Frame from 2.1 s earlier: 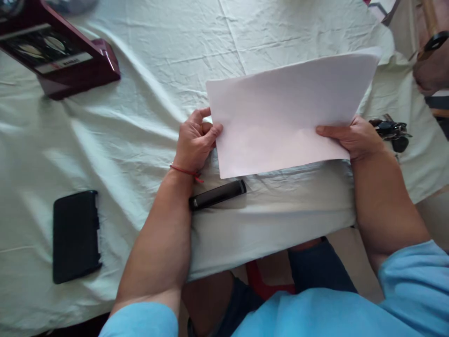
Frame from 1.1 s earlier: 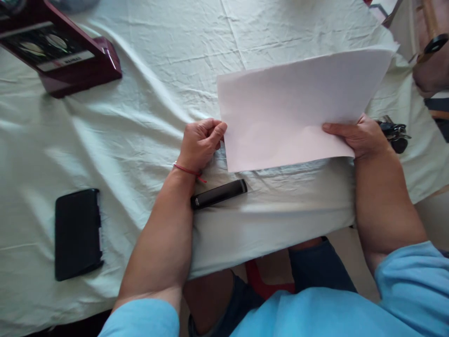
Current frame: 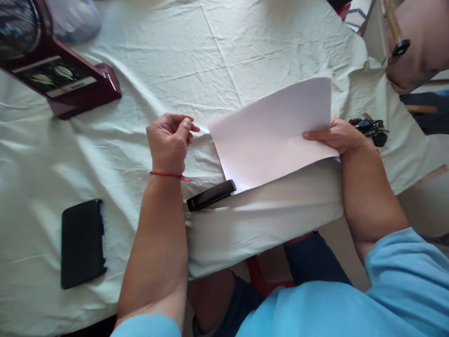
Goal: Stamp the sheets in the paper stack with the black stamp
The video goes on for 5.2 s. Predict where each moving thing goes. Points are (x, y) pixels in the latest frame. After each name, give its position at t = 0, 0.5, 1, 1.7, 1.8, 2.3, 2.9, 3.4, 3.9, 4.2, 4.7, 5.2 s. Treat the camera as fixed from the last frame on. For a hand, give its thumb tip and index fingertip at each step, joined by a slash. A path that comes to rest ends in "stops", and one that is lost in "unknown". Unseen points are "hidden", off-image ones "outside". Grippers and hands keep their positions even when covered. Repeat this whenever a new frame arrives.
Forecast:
stack of white paper sheets: (274, 134) (275, 136) (273, 135) (268, 118) (268, 116) (269, 108) (277, 94) (279, 89) (277, 89) (277, 90) (276, 94) (275, 93)
left hand: (196, 116)/(195, 122) (220, 142)/(217, 148) (238, 168)/(233, 156) (188, 109)/(192, 126) (194, 114)/(197, 129) (221, 138)/(205, 152) (226, 150)/(210, 147) (224, 152)/(217, 150) (229, 155)/(220, 147) (222, 141)/(215, 139) (221, 140)/(213, 143) (213, 126)/(206, 149)
right hand: (300, 138)/(304, 131) (299, 139)/(303, 130) (299, 140)/(304, 130) (296, 130)/(301, 121) (295, 129)/(302, 119) (302, 123)/(312, 113) (307, 119)/(320, 99) (307, 117)/(321, 98) (308, 116)/(321, 103) (308, 117)/(322, 106) (305, 119)/(319, 108) (307, 118)/(319, 109)

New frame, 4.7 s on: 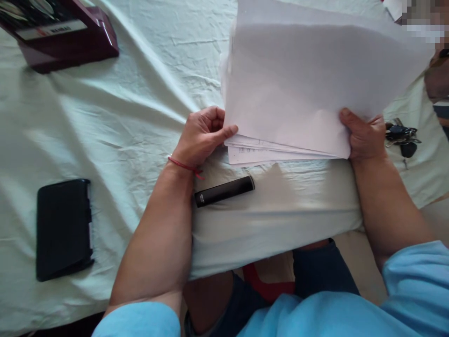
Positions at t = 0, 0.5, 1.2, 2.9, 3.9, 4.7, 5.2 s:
stack of white paper sheets: (316, 80) (315, 77) (310, 68) (293, 81) (307, 114) (306, 103) (310, 114)
left hand: (243, 126)/(229, 129) (236, 108)/(220, 134) (223, 103)/(225, 123) (217, 99)/(208, 125) (236, 122)/(224, 121) unknown
right hand: (339, 116)/(352, 106) (341, 115)/(352, 107) (344, 125)/(359, 105) unknown

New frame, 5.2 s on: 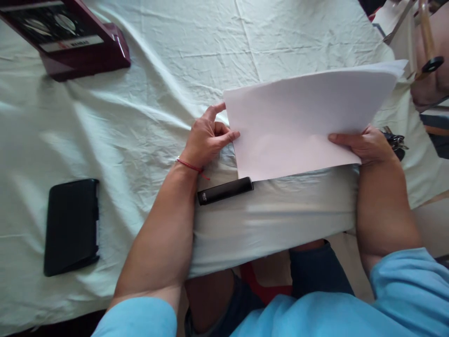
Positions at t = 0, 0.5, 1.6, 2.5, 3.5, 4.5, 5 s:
stack of white paper sheets: (305, 122) (302, 132) (295, 136) (308, 93) (304, 94) (312, 82) (310, 80)
left hand: (240, 136)/(231, 104) (239, 139)/(239, 114) (249, 184)/(231, 178) (240, 132)/(231, 135) (242, 139)/(227, 142) (242, 147)/(232, 139) (239, 140)/(225, 145)
right hand: (326, 140)/(333, 129) (325, 143)/(329, 132) (321, 145)/(324, 137) (327, 123)/(336, 119) (326, 121)/(337, 118) (335, 118)/(348, 110) (337, 118)/(348, 111)

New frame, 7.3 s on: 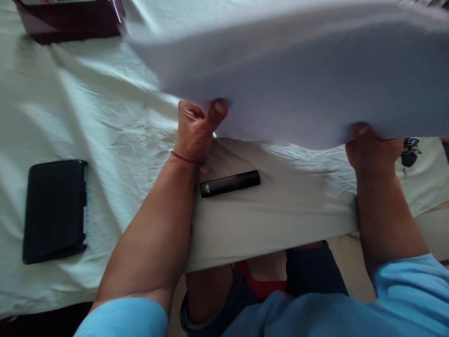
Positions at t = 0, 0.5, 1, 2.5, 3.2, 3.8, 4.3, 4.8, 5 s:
stack of white paper sheets: (309, 80) (341, 101) (325, 73) (310, 119) (305, 122) (305, 120) (310, 109) (298, 110) (303, 104)
black stapler-like stamp: (230, 183) (230, 183) (230, 183) (230, 183) (230, 183) (240, 181) (226, 192) stops
left hand: (229, 98)/(218, 119) (252, 129)/(221, 133) (251, 120)/(236, 126) (250, 161)/(247, 146) (228, 165)/(230, 142) (242, 155)/(238, 136) (230, 137)/(217, 127) (232, 114)/(218, 119) (229, 113)/(218, 124)

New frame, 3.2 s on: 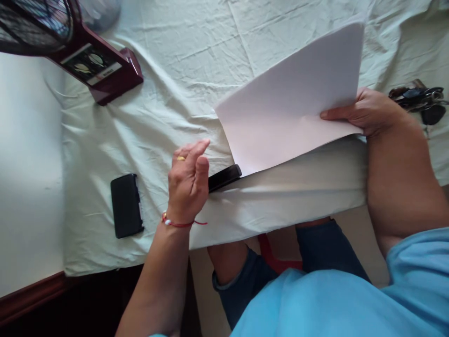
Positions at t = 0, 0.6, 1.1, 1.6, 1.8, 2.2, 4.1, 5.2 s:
stack of white paper sheets: (296, 105) (294, 103) (294, 91) (275, 97) (277, 90) (282, 84) (290, 75) (283, 62)
black stapler-like stamp: (222, 179) (238, 173) (224, 183) stops
left hand: (210, 159)/(217, 141) (235, 150)/(232, 134) (219, 137)/(212, 131) (214, 118)/(209, 125) (211, 118)/(209, 129) (222, 126)/(216, 130) (132, 90)/(153, 99) (226, 132)/(214, 145)
right hand: (316, 121)/(321, 109) (313, 122)/(317, 108) (311, 113)/(320, 103) (305, 107)/(314, 104) (310, 102)/(322, 96) (314, 96)/(325, 91) (318, 96)/(331, 86) (329, 85)/(340, 83)

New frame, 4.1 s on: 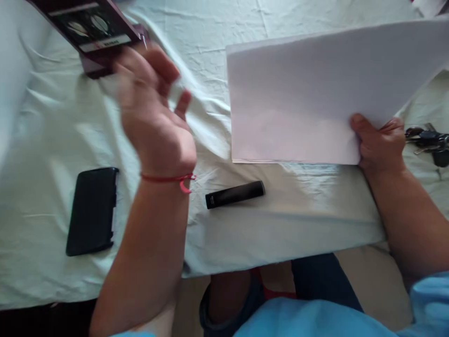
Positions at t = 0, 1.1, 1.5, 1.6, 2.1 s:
stack of white paper sheets: (319, 95) (326, 79) (323, 82) stops
left hand: (145, 69)/(169, 84) (248, 138)/(229, 151) (246, 139)/(234, 139) (245, 138)/(233, 141) (243, 131)/(230, 137)
right hand: (349, 121)/(355, 114) (362, 112)/(365, 113) (362, 114)/(363, 110) (361, 114)/(363, 109) (360, 111)/(358, 107)

